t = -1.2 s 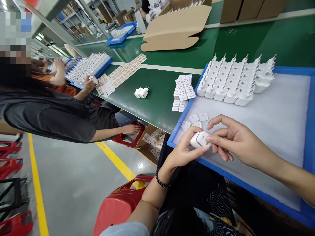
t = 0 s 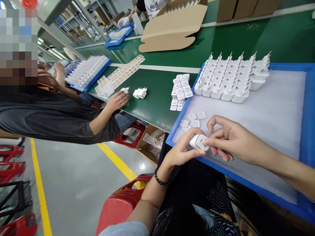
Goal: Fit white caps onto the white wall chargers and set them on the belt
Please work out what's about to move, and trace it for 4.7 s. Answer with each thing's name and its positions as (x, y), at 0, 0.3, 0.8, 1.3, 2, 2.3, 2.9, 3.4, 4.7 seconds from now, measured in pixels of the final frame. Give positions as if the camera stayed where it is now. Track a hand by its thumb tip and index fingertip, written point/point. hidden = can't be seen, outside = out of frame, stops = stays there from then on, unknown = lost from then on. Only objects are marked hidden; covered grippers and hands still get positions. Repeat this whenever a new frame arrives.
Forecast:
white wall charger: (198, 142) (198, 141) (194, 143) (198, 148) (208, 130) (216, 129) (253, 93) (255, 88) (259, 91)
white wall charger: hidden hidden hidden (145, 91) (145, 91) (145, 91) (145, 91) (144, 93) (151, 105)
white square cap: (202, 142) (201, 141) (194, 144) (196, 148) hidden hidden hidden hidden hidden
white square cap: (201, 115) (201, 115) (201, 115) (201, 115) (201, 115) (201, 115) (201, 115) (201, 115) (211, 110)
left hand: (209, 156)/(204, 140) (206, 155)/(204, 139) (203, 159)/(195, 140) (207, 154)/(196, 148) (202, 122)/(204, 124) (197, 124)/(198, 118) (153, 106)/(156, 106) (144, 102)/(142, 92) (154, 107)/(152, 103)
right hand: (199, 143)/(211, 133) (199, 141)/(211, 135) (200, 151)/(190, 141) (193, 142)/(200, 145) (208, 134)/(199, 127) (213, 133)/(206, 128) (252, 90)/(256, 90) (256, 93)/(265, 88) (212, 104)/(213, 109)

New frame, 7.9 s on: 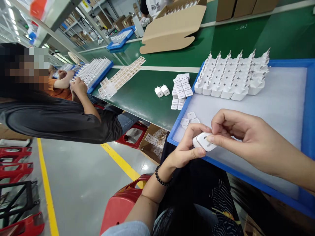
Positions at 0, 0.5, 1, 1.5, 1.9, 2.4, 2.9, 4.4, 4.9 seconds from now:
white wall charger: (202, 142) (196, 141) (194, 149) (198, 153) (199, 156) (199, 147) (208, 134) (248, 97) (248, 97)
white wall charger: (159, 92) (159, 92) (159, 92) (159, 92) (159, 92) (159, 92) (159, 92) (157, 96) (178, 123)
white square cap: (206, 142) (198, 142) (199, 151) (204, 156) (203, 158) (202, 147) hidden hidden hidden
white square cap: (195, 121) (195, 121) (195, 121) (195, 121) (195, 121) (195, 121) hidden (200, 121) (207, 131)
left hand: (209, 156)/(208, 132) (217, 165)/(200, 129) (220, 177)/(203, 138) (217, 168)/(203, 145) (218, 183)/(212, 153) (215, 168)/(212, 140) (208, 145)/(208, 118) (153, 100)/(160, 94) (182, 130)/(180, 122)
right hand: (204, 137)/(216, 139) (200, 150)/(196, 143) (197, 147)/(206, 150) (196, 158)/(209, 150) (198, 167)/(194, 153) (193, 136)/(194, 146) (213, 133)/(208, 134) (207, 123)/(205, 129) (207, 129)/(209, 136)

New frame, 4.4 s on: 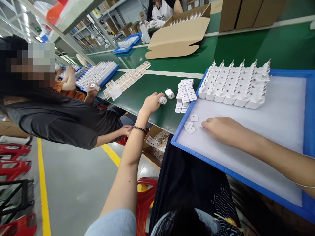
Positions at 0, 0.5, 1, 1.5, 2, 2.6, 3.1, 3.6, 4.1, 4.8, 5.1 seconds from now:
white wall charger: (162, 100) (184, 125) (197, 141) (199, 142) (198, 142) (197, 144) (199, 144) (198, 145) (196, 144) (200, 139) (200, 139)
white square cap: (203, 125) (212, 134) (205, 141) (203, 141) (203, 143) (203, 144) (206, 146) (206, 149) (205, 148) (203, 141) (202, 141)
left hand: (158, 103)/(164, 98) (187, 133)/(185, 125) (208, 157)/(202, 139) (207, 158)/(203, 140) (206, 159)/(203, 141) (210, 161)/(204, 142) (214, 165)/(207, 143) (214, 169)/(209, 145) (214, 168)/(209, 145) (200, 143)/(206, 136) (199, 142)/(205, 135)
right hand: (210, 127)/(208, 133) (212, 132)/(213, 139) (206, 141)/(213, 148) (204, 141)/(212, 147) (203, 142)/(207, 148) (204, 144)/(208, 151) (207, 143)/(211, 151) (202, 146)/(210, 154) (201, 147)/(212, 152) (202, 137)/(211, 147) (201, 139)/(198, 137)

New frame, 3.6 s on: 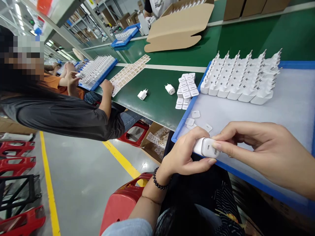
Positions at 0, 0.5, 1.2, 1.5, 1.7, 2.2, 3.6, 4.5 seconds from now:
white wall charger: (204, 147) (200, 145) (205, 137) (206, 138) (202, 147) (200, 151) (216, 126) (296, 60)
white square cap: (211, 148) (209, 147) (206, 139) (205, 139) (202, 148) (203, 152) hidden hidden
left hand: (218, 168)/(213, 144) (218, 167)/(213, 143) (203, 141)/(208, 133) (202, 140)/(207, 132) (194, 125)/(206, 138) (197, 124)/(209, 145) (203, 111)/(213, 113) (167, 106)/(171, 104)
right hand: (206, 145)/(214, 153) (204, 146)/(216, 151) (205, 134)/(215, 145) (204, 137)/(201, 135) (206, 149)/(192, 141) (203, 155)/(199, 151) (208, 133)/(199, 114) (286, 58)/(300, 56)

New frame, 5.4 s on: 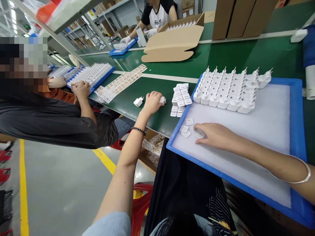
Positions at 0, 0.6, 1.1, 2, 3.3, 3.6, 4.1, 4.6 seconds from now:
white wall charger: (162, 100) (174, 127) (188, 141) (187, 150) (193, 154) (194, 152) (197, 150) (194, 150)
white square cap: (200, 134) (198, 132) (194, 142) (195, 151) (199, 156) (199, 154) (201, 152) (196, 151)
left hand: (162, 104)/(164, 99) (177, 133)/(179, 123) (197, 157)/(194, 137) (202, 169)/(197, 143) (207, 175)/(203, 153) (202, 169)/(199, 148) (202, 160)/(199, 143) (185, 136)/(197, 146)
right hand: (197, 140)/(197, 135) (202, 134)/(202, 131) (198, 143)/(199, 149) (199, 148)/(196, 146) (199, 154)/(220, 151) (199, 152)/(218, 151) (201, 151)/(220, 153) (195, 152)/(191, 145)

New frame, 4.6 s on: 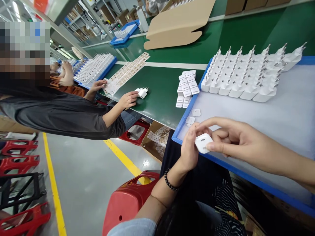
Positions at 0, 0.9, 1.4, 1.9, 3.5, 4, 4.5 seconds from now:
white wall charger: (203, 142) (210, 155) (202, 151) (205, 158) (288, 71) stops
pair of white wall chargers: (142, 92) (142, 92) (142, 92) (142, 92) (142, 92) (142, 92) (156, 97)
white square cap: (204, 143) (212, 155) (203, 152) (207, 158) hidden hidden hidden
left hand: (191, 128)/(205, 137) (202, 130)/(205, 148) (196, 125)/(202, 145) (202, 133)/(198, 152) (167, 109)/(168, 107) (151, 98)/(137, 89) (160, 101)/(151, 95)
right hand: (202, 144)/(198, 136) (202, 155)/(215, 150) (201, 155)/(204, 152) (200, 157)/(210, 159) (283, 66)/(301, 70) (277, 73)/(289, 77) unknown

